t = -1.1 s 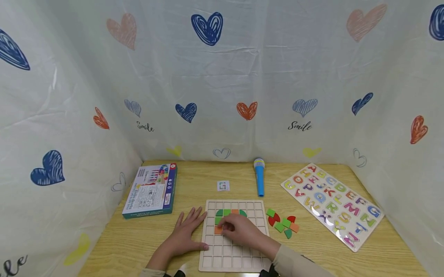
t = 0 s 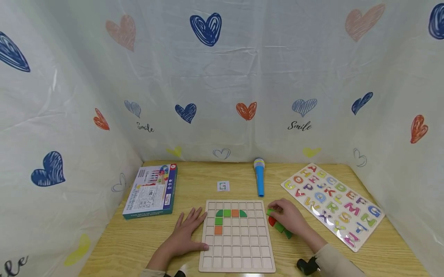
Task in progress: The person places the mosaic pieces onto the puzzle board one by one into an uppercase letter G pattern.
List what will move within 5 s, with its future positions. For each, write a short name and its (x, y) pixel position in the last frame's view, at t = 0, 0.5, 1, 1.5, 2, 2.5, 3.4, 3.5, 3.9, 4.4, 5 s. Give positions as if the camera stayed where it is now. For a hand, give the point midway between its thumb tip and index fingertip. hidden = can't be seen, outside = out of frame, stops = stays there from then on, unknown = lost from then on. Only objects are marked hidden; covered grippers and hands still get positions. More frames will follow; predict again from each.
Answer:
light green square tile: (270, 212) (271, 212) (268, 210) (247, 225) (226, 236) (217, 240) stops
right hand: (268, 213) (271, 214) (266, 211) (244, 225) (224, 237) (215, 242) (223, 239) (228, 237) (255, 227) (269, 224) (268, 223)

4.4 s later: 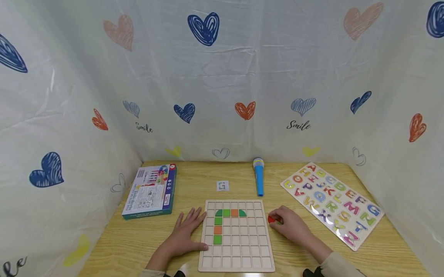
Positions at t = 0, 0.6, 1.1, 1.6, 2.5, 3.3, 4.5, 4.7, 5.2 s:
red quarter-circle tile: (271, 219) (270, 219) (255, 223) (227, 238) (216, 250) stops
right hand: (268, 223) (267, 222) (252, 226) (226, 240) (214, 251) (216, 254) (237, 240) (253, 232) (277, 229)

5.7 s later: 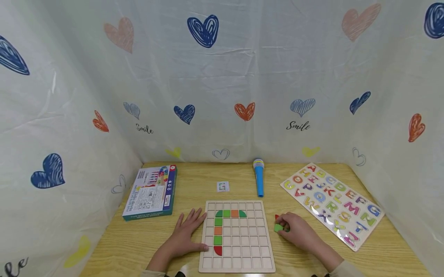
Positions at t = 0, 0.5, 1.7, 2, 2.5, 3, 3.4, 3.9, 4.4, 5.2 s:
light green square tile: (278, 228) (272, 226) (228, 249) stops
right hand: (276, 232) (268, 229) (225, 252) (224, 255) (223, 255) (227, 251) (245, 239) (283, 221) (295, 230) (292, 223)

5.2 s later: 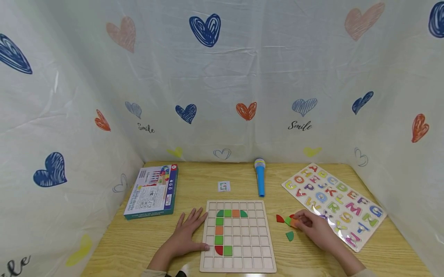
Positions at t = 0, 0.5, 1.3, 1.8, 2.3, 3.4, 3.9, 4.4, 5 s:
orange square tile: (294, 223) (274, 230) (240, 248) (237, 251) stops
right hand: (293, 223) (272, 231) (238, 250) (234, 255) (234, 255) (282, 236) (287, 239) stops

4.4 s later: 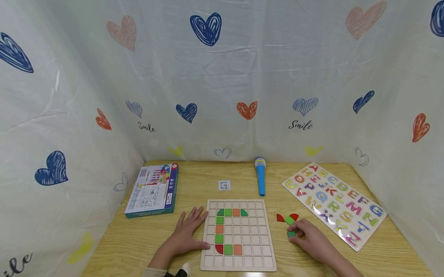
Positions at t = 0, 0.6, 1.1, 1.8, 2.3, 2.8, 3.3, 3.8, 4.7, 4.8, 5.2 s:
dark green quarter-circle tile: (291, 234) (289, 232) (284, 231) (256, 245) (246, 250) stops
right hand: (287, 239) (286, 237) (282, 233) (255, 246) (244, 252) (244, 253) (244, 253) (255, 243) (287, 225) (288, 224) (291, 225)

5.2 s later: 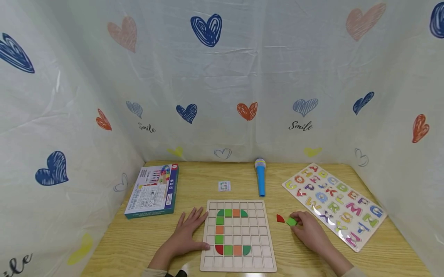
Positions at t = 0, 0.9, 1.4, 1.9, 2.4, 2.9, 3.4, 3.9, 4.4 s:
light green square tile: (291, 222) (281, 225) (263, 230) (249, 234) (246, 240) stops
right hand: (291, 225) (281, 226) (263, 231) (248, 236) (244, 242) (244, 242) (257, 233) (274, 222) (277, 223)

